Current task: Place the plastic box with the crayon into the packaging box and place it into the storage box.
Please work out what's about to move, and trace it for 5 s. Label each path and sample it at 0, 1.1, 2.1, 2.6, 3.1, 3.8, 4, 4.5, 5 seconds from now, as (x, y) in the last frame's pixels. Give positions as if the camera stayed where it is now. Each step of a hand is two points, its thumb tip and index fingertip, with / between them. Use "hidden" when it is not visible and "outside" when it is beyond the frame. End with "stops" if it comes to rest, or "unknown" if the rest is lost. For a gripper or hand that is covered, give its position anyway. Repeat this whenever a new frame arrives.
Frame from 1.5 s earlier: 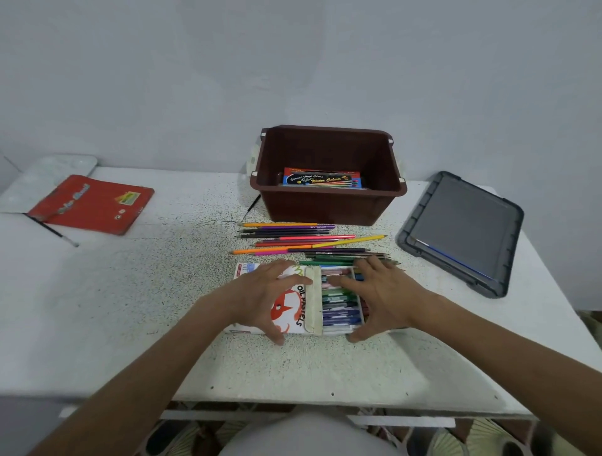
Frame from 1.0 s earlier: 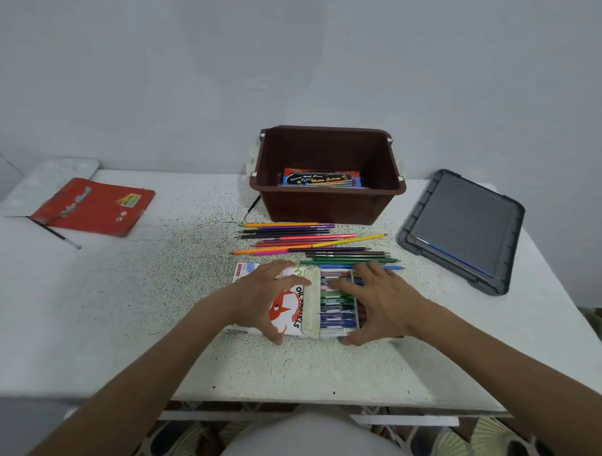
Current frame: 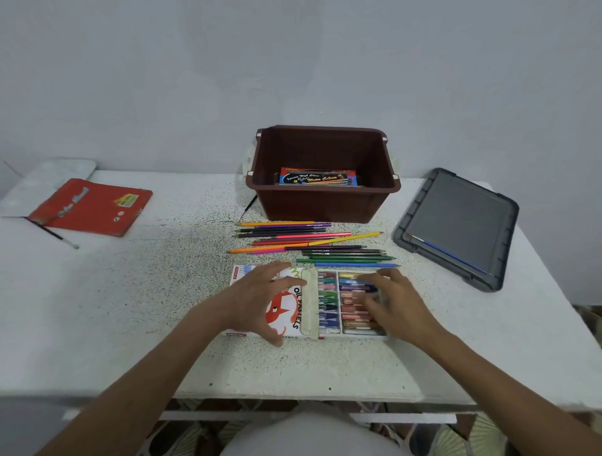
plastic tray of oil pastels: (340, 304) (322, 305) hidden hidden hidden hidden hidden hidden hidden
white oil pastels carton: (277, 303) (280, 306) (280, 306) (284, 304) (284, 303) (283, 302) (284, 302) (304, 297) (303, 301)
left hand: (285, 344)/(303, 276) (287, 346)/(306, 279) (287, 346)/(308, 274) (292, 341)/(303, 268) (294, 340)/(307, 265) (297, 334)/(294, 267) (268, 288)/(251, 265) (260, 280)/(256, 274) (273, 283)/(277, 289)
right hand: (360, 295)/(358, 277) (329, 292)/(323, 270) (313, 297)/(313, 277) (333, 295)/(333, 291) (327, 296)/(324, 299) (326, 300)/(320, 295) (333, 295)/(325, 288) (355, 269)/(356, 266) (342, 286)/(340, 290)

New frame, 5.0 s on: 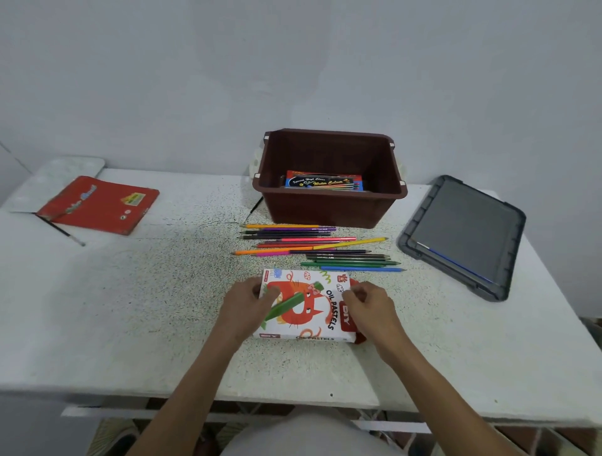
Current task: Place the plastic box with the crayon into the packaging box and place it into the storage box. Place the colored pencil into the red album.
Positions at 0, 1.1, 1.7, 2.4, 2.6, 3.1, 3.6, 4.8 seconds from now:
white oil pastels carton: (307, 305) (333, 159) (324, 178) stops
red colored pencil box: (100, 205) (100, 205) (100, 205) (100, 205) (100, 205) (100, 205) (100, 205) (139, 218)
left hand: (277, 285)/(281, 292) (306, 147)/(304, 142) (313, 174)/(307, 175) (254, 139)/(261, 132) (186, 158)/(194, 150) (56, 222)/(64, 216) (80, 216)/(88, 217) (107, 235)/(123, 231)
right hand: (346, 290)/(344, 295) (375, 145)/(373, 141) (341, 170)/(344, 175) (335, 155)/(334, 153) (291, 159)/(287, 155) (143, 194)/(138, 186) (122, 201)/(140, 185) (177, 208)/(178, 217)

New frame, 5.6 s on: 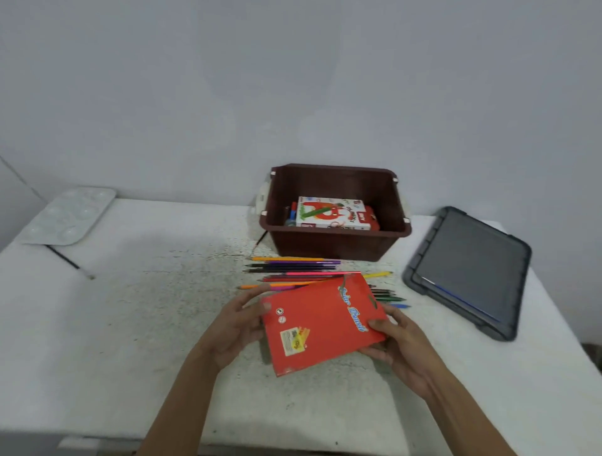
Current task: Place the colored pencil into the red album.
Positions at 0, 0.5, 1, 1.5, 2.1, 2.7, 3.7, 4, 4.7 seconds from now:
red colored pencil box: (324, 322) (342, 346) (322, 332) (312, 333) (305, 343) (307, 340) (305, 337) stops
blue pencil: (399, 306) (399, 306) (399, 306) (399, 306) (399, 306) (369, 308) (382, 331) (397, 365) (349, 377)
left hand: (271, 306)/(272, 288) (286, 328)/(294, 318) (267, 326)/(274, 319) (248, 319)/(261, 320) (274, 341)/(268, 320) (291, 379)/(284, 319) stops
right hand: (366, 327)/(365, 310) (381, 346)/(375, 332) (370, 331)/(366, 343) (377, 340)/(368, 338) (374, 337)/(367, 325) (403, 328)/(402, 314) (420, 332)/(414, 326) (440, 364)/(434, 356) (360, 383)/(348, 370)

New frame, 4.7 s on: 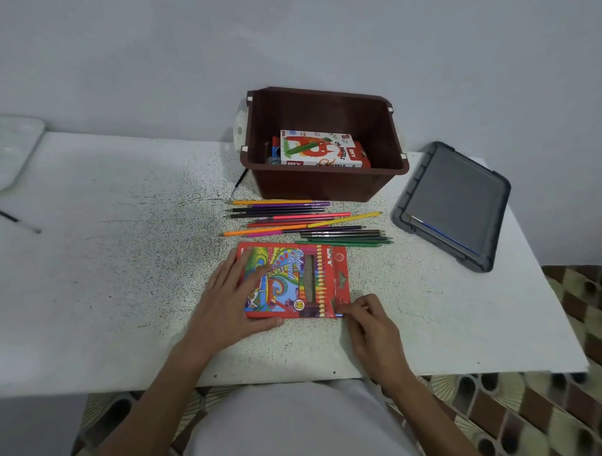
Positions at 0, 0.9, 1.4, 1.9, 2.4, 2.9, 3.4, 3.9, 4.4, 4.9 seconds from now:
green pencil: (339, 244) (339, 244) (342, 247) (371, 251) (373, 299) (341, 311) stops
dark green pencil: (350, 241) (350, 241) (350, 241) (350, 241) (350, 241) (350, 241) (350, 241) (363, 247) (385, 286) (343, 305)
right hand: (350, 319)/(338, 309) (387, 263)/(381, 241) (378, 253)/(380, 248) (418, 263)/(411, 251) (411, 296)/(405, 287) (354, 312)/(346, 304) (392, 269)/(393, 246) (408, 259)/(403, 253) (430, 284)/(424, 276) (362, 310)/(351, 301)

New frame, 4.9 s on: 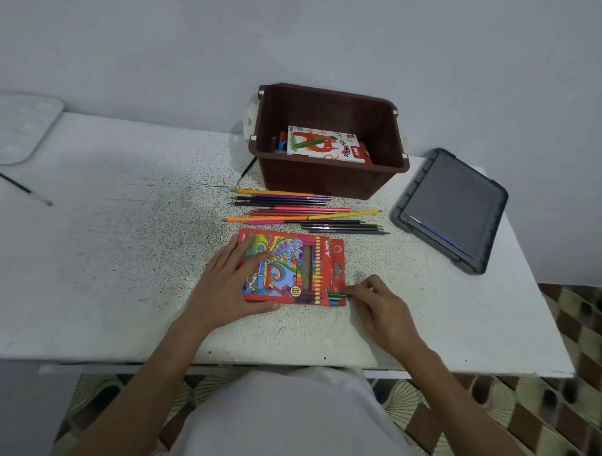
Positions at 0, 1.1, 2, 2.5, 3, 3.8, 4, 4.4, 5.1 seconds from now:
gray pencil: (348, 232) (345, 234) (376, 271) (339, 286) (335, 291) stops
dark olive pencil: (342, 228) (342, 228) (342, 228) (342, 228) (342, 228) (343, 237) (350, 239) (376, 273) (339, 285)
right hand: (355, 300)/(346, 291) (380, 250)/(379, 235) (421, 273)/(417, 266) (358, 292)/(351, 284) (358, 287)/(343, 272) (383, 247)/(381, 238) (394, 253)/(391, 245) (420, 274)/(418, 266) (357, 287)/(349, 279)

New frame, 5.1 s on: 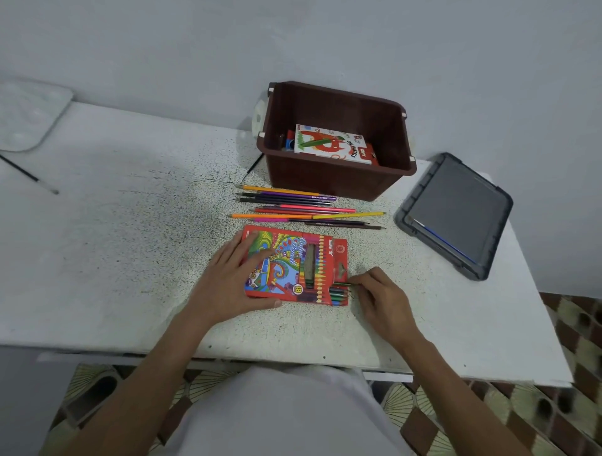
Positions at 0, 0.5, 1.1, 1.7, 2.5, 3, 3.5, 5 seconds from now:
brown pencil: (345, 225) (345, 225) (349, 231) (382, 262) (341, 282) stops
dark purple pencil: (329, 222) (329, 222) (329, 222) (329, 222) (329, 222) (329, 222) (331, 228) (340, 277)
right hand: (360, 288)/(351, 280) (366, 282)/(355, 268) (385, 251)/(385, 232) (423, 267)/(419, 262) (354, 288)/(346, 279) (370, 258)/(365, 240) (368, 244)/(365, 229) (351, 282)/(345, 271)

